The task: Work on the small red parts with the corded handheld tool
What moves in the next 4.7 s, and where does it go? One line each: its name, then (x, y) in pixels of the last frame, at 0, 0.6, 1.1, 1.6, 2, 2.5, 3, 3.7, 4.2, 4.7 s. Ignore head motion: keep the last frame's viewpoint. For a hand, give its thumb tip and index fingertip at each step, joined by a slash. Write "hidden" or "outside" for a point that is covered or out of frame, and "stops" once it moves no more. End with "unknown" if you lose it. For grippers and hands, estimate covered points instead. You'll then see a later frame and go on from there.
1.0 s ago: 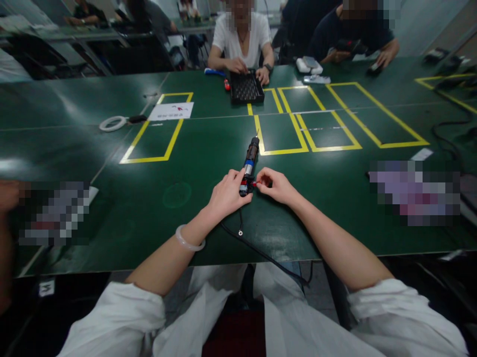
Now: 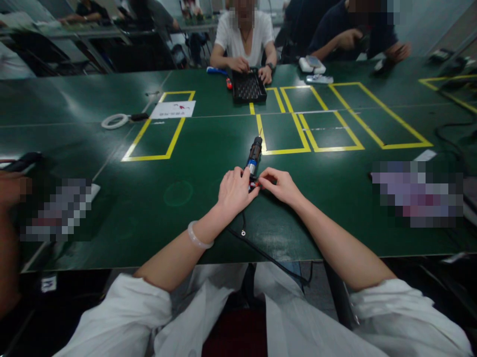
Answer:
black and blue corded electric screwdriver: (253, 164) (221, 163) (135, 164) (132, 163) stops
small red part with metal tip: (253, 184) (217, 185) (136, 181) (141, 167) (147, 153) (249, 188) (250, 185) stops
left hand: (257, 187)/(249, 172) (220, 186)/(214, 167) (142, 181)/(127, 173) unknown
right hand: (259, 181)/(261, 184) (258, 184)/(257, 180) (258, 184)/(256, 182) (258, 185)/(256, 183) (257, 186)/(255, 184) (254, 187)/(255, 182) (252, 189)/(255, 184) (254, 189)/(254, 183) (254, 188)/(255, 183) (255, 184)/(256, 183)

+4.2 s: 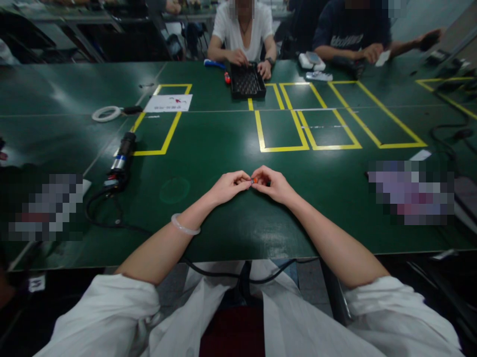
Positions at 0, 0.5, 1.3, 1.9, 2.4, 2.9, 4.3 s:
left hand: (252, 184)/(250, 185) (252, 185)/(250, 182) (248, 181)/(250, 181) (239, 192)/(250, 181) (249, 186)/(249, 181) stops

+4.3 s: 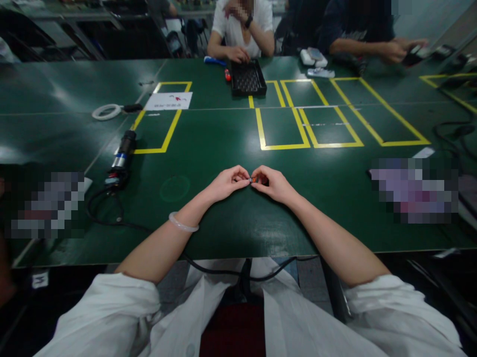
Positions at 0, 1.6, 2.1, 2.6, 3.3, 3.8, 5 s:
black and blue corded electric screwdriver: (121, 156) (123, 156) (144, 157) (233, 153) (250, 157) (251, 156) (145, 154)
small red part with metal tip: (251, 179) (251, 181) (250, 182) (254, 177) (252, 177) (251, 179) (142, 174)
left hand: (251, 183)/(248, 180) (130, 181)/(121, 171) (164, 179)/(146, 170) (237, 182)/(230, 160) (250, 187)/(247, 163) (254, 184)/(247, 163) (150, 176)/(136, 159)

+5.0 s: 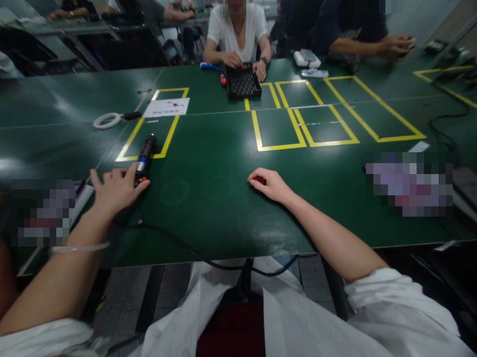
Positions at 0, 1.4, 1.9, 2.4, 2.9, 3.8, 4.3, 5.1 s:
black and blue corded electric screwdriver: (144, 160) (127, 159) stops
small red part with metal tip: (142, 179) (247, 184) stops
left hand: (150, 181)/(136, 165) (248, 183)/(251, 167) (246, 182)/(250, 170) (244, 179)/(249, 178) (244, 181)/(247, 181) (245, 184)/(245, 183) (246, 189)/(244, 184) (246, 187)/(244, 180)

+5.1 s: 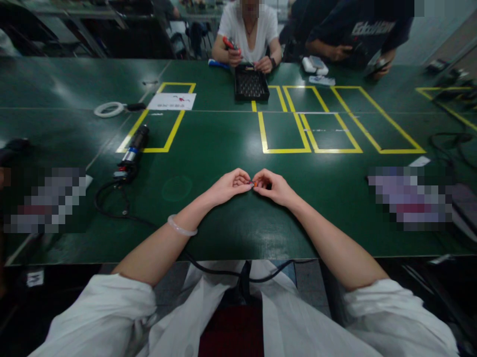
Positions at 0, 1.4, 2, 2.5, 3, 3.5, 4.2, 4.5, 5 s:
black and blue corded electric screwdriver: (132, 152) (132, 152) (132, 152) (143, 154) (153, 157) (233, 155) (252, 160) (252, 159) (208, 154)
small red part with metal tip: (253, 184) (253, 183) (252, 183) (251, 184) (251, 185) (254, 179) (254, 181) (253, 180) (203, 174)
left hand: (252, 189)/(249, 181) (252, 188)/(250, 182) (182, 152)/(174, 141) unknown
right hand: (254, 190)/(254, 184) (255, 188)/(254, 184) (255, 187)/(255, 184) (254, 188)/(255, 185) (252, 188)/(254, 184) (256, 183)/(256, 180) (257, 183)/(255, 184) stops

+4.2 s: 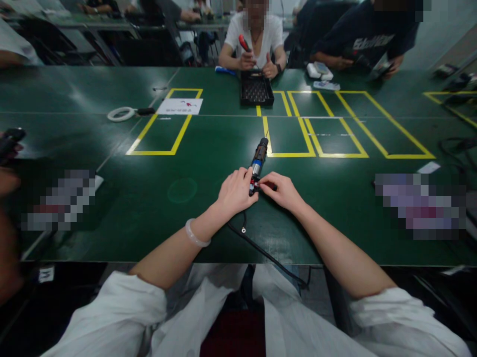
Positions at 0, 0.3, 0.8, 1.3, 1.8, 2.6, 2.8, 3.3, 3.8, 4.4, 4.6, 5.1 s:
black and blue corded electric screwdriver: (257, 164) (257, 162) (214, 157) (138, 151) (133, 147) stops
small red part with metal tip: (259, 184) (257, 183) (209, 177) (137, 167) (132, 165) (226, 173) (234, 177) (254, 188) stops
left hand: (257, 191)/(254, 172) (259, 185)/(255, 166) (213, 178)/(206, 160) (145, 166)/(129, 159) (140, 167)/(117, 159) (228, 165)/(230, 165) (255, 183)/(258, 170) (255, 184)/(260, 175) (257, 191)/(256, 187) stops
right hand: (261, 186)/(259, 187) (262, 185)/(258, 182) (264, 184)/(260, 182) (263, 186)/(259, 185) (263, 187)/(259, 186) (263, 187)/(259, 185) (260, 191)/(257, 178) (258, 192)/(258, 188) stops

